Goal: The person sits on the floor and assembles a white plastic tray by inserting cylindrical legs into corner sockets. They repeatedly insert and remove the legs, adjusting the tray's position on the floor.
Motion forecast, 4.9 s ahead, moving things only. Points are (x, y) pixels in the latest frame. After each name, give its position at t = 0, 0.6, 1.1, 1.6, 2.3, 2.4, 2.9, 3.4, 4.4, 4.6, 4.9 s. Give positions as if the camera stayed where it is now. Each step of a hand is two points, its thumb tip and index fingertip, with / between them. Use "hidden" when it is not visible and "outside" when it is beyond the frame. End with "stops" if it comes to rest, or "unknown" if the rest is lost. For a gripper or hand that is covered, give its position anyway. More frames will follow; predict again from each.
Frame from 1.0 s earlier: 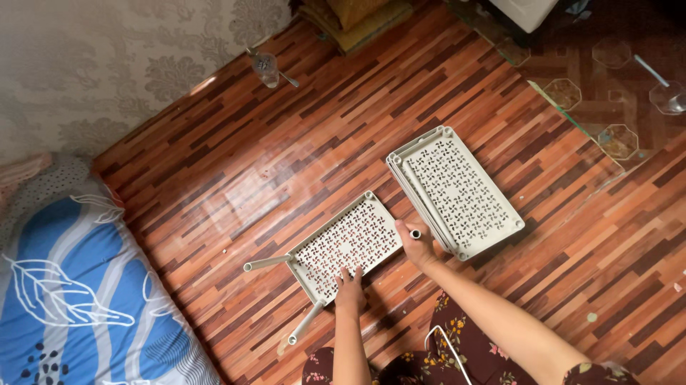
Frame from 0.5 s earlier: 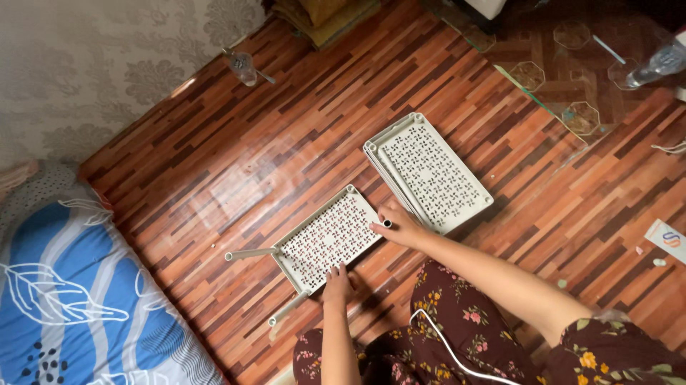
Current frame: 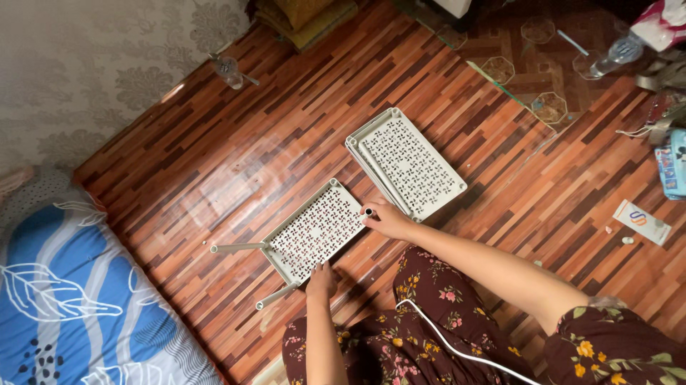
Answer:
white cylindrical plastic leg: (368, 214) (369, 204) (366, 199) (368, 206) (362, 199) (361, 198) (358, 199) (359, 204) (359, 194) (361, 192) (366, 202)
right hand: (365, 222)/(364, 214) (362, 207)/(365, 207) (361, 201)/(365, 205) (356, 197)/(357, 204) (348, 190)/(357, 202) (347, 191)/(357, 202) (345, 190)/(355, 201) (351, 185)/(356, 203) (348, 181)/(356, 198) (349, 181)/(359, 196) (354, 189)/(358, 202)

